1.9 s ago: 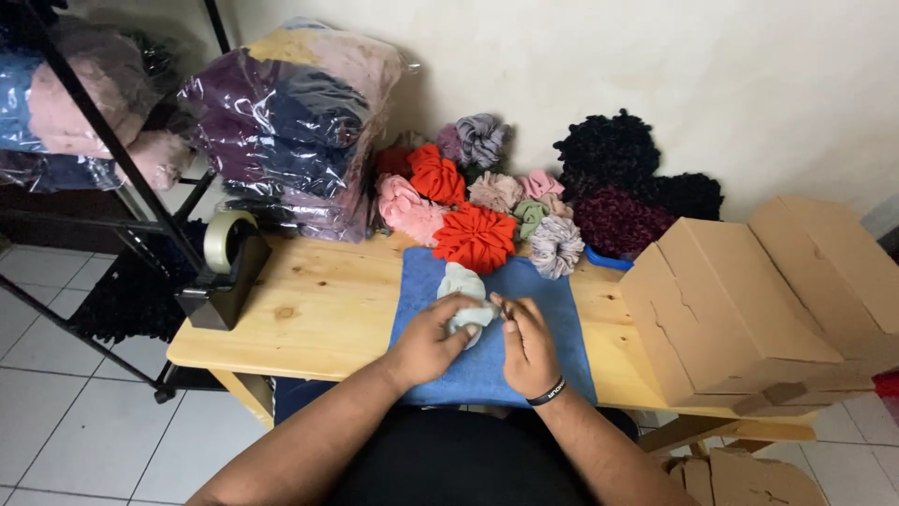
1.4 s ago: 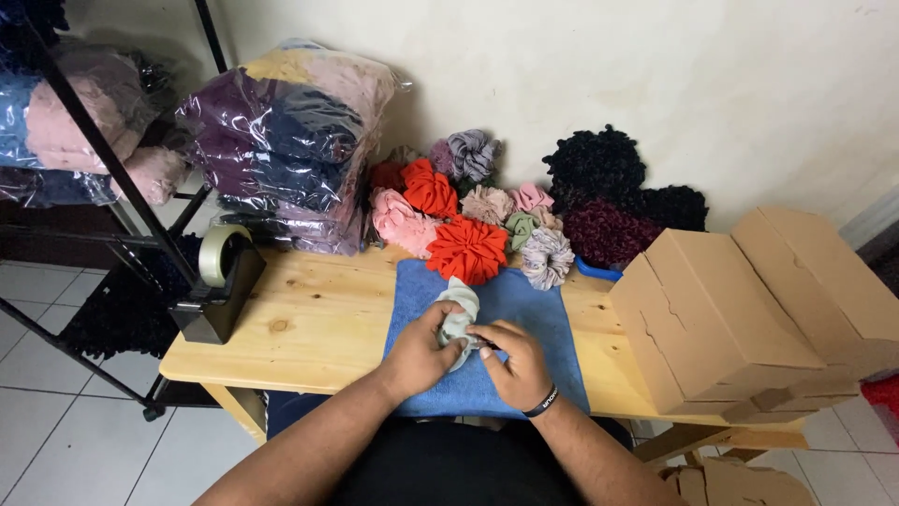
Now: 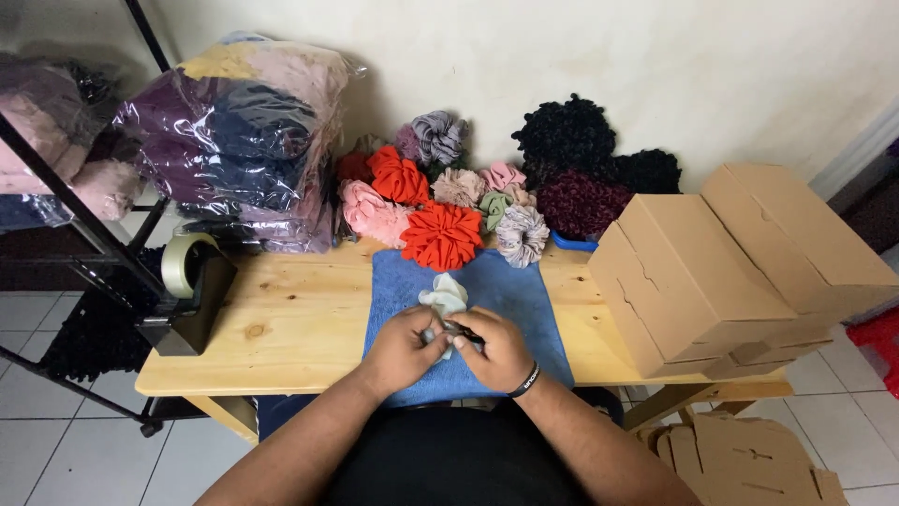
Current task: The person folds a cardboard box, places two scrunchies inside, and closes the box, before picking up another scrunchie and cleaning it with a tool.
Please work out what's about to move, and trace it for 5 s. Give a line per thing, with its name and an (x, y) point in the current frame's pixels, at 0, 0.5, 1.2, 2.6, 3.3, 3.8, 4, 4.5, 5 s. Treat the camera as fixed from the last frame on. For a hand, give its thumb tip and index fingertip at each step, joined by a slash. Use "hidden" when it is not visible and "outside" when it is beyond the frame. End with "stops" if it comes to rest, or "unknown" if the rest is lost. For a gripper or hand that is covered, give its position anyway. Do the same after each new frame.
small black thread snips: (465, 333) (477, 326) (493, 320) (483, 324) (480, 321) (486, 319) (490, 315) (484, 322) (494, 315)
left hand: (452, 336)/(441, 339) (453, 336)/(449, 330) (454, 332)/(449, 326) (457, 343)/(460, 309) (455, 346)/(457, 309) (455, 343)/(461, 315) (456, 344)/(461, 319) (457, 343)/(460, 301) (456, 347)/(462, 326)
right hand: (456, 328)/(447, 315) (471, 319)/(458, 311) (481, 310)/(468, 304) (467, 320)/(460, 307) (470, 319)/(463, 310) (474, 313)/(466, 305) (477, 309)/(469, 303) (470, 320)/(466, 311) (482, 309)/(471, 304)

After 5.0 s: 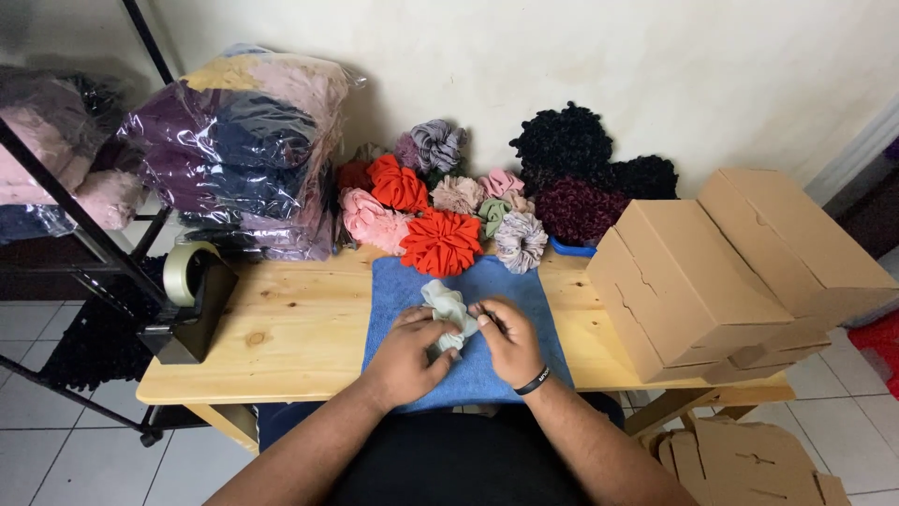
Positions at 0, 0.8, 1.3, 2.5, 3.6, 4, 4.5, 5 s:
left hand: (455, 351)/(460, 330) (457, 354)/(459, 334) (454, 353)/(456, 333) (459, 350)/(458, 327) (456, 350)/(454, 333) (454, 351)/(454, 339) (458, 357)/(457, 327) (455, 348)/(448, 344)

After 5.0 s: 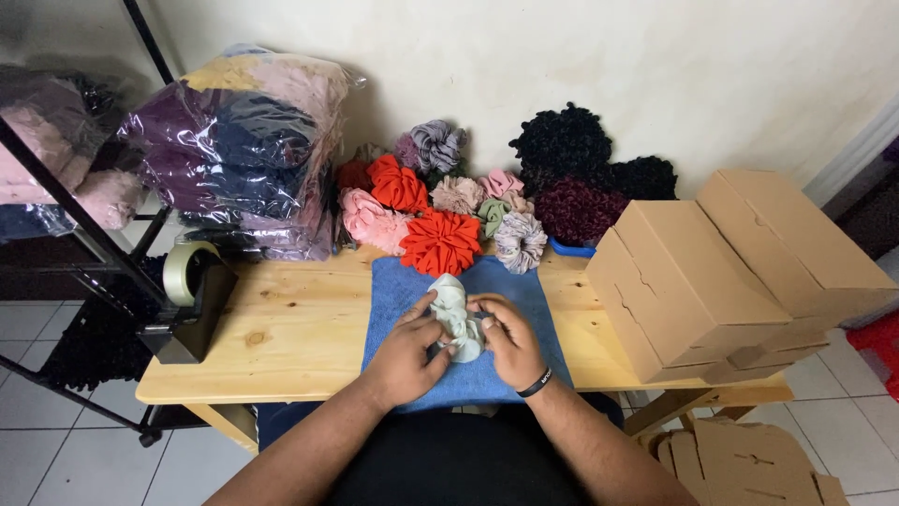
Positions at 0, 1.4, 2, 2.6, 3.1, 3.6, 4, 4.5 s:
pale mint green scrunchie: (454, 318) (457, 331) (458, 325) (459, 327) (457, 324) (457, 328) (458, 333) (436, 325)
left hand: (455, 348)/(448, 344) (458, 362)/(461, 319) (458, 362)/(458, 323) (459, 363)/(457, 330) (458, 358)/(458, 322) (458, 361)/(460, 326) (449, 351)/(451, 324) (425, 321)/(420, 292)
right hand: (486, 318)/(467, 310) (477, 328)/(471, 316) (480, 320)/(473, 307) (481, 321)/(471, 309) (481, 322)/(471, 310) (478, 323)/(471, 314) (487, 321)/(485, 298) (482, 319)/(480, 292)

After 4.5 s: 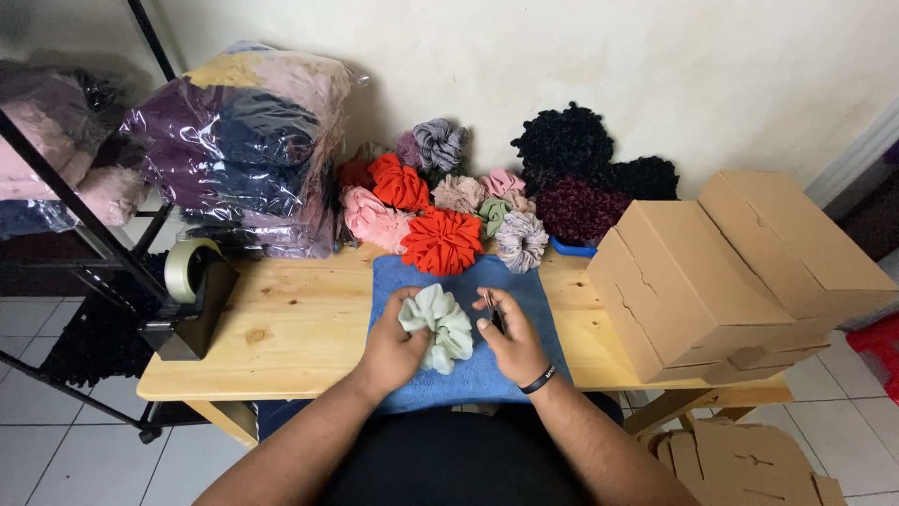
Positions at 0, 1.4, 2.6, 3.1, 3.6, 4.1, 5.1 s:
pale mint green scrunchie: (437, 325) (352, 298) (336, 300) stops
light lavender striped scrunchie: (521, 240) (521, 235) (469, 320) (457, 327) (471, 341) (459, 327) (453, 318)
small black thread snips: (494, 313) (515, 269) (494, 307) (495, 325) (496, 300) (489, 317) (489, 327)
left hand: (426, 320)/(421, 291) (344, 318)/(338, 297) (468, 344)/(469, 291) (459, 344)/(456, 301) (461, 369)/(472, 337) (458, 356)/(467, 314) (461, 345)/(465, 323)
right hand: (483, 319)/(481, 292) (513, 280)/(518, 262) (481, 320)/(478, 327) (471, 331)/(474, 329) (484, 302)/(483, 310) (473, 317)/(475, 310) (480, 333)/(471, 317)

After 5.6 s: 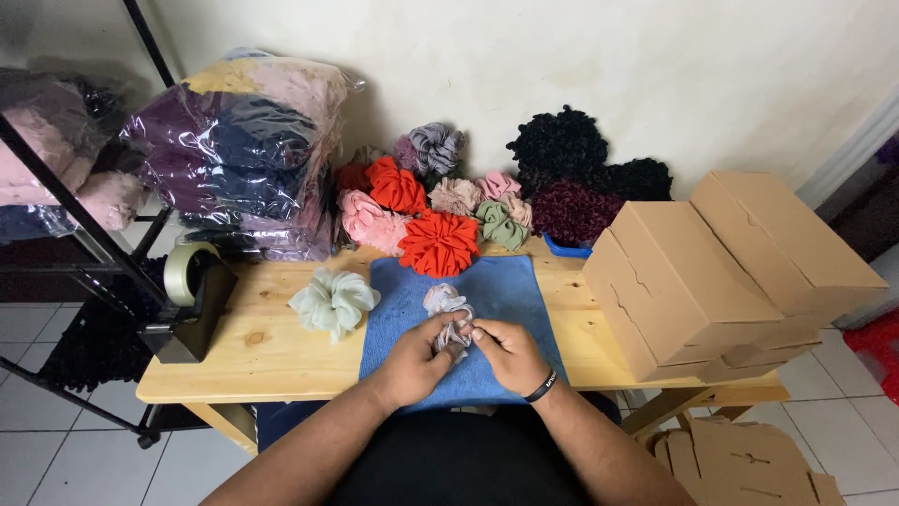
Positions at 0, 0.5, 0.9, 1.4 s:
small black thread snips: (480, 329) (486, 335) (499, 335) (483, 346)
left hand: (458, 344)/(466, 308) (467, 353)/(474, 315) (459, 340)/(461, 343) (447, 334)/(459, 334)

